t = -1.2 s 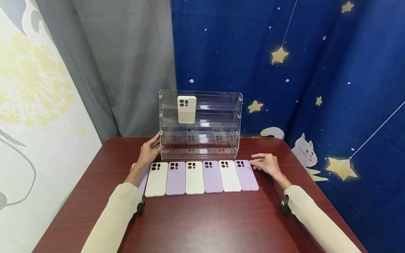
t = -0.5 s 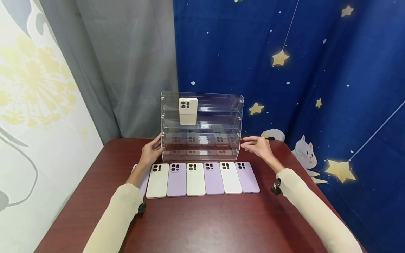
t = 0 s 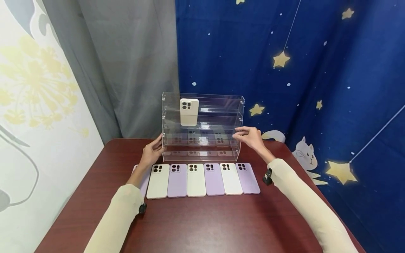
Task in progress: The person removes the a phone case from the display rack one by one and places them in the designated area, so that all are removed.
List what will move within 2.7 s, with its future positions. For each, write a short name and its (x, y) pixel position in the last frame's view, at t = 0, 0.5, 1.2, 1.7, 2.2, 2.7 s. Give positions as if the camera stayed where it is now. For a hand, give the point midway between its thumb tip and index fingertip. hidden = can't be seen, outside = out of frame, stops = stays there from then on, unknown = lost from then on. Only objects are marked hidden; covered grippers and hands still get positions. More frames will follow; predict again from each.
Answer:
right hand: (231, 133) (221, 124) (206, 115) (199, 111) (192, 107) (191, 106)

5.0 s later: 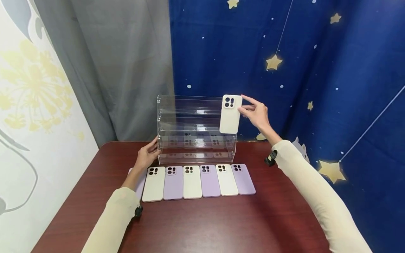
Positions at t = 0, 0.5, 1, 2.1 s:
cream white phone case: (230, 115) (246, 129) (258, 144) (261, 170)
right hand: (237, 101) (251, 115) (263, 132) (263, 158)

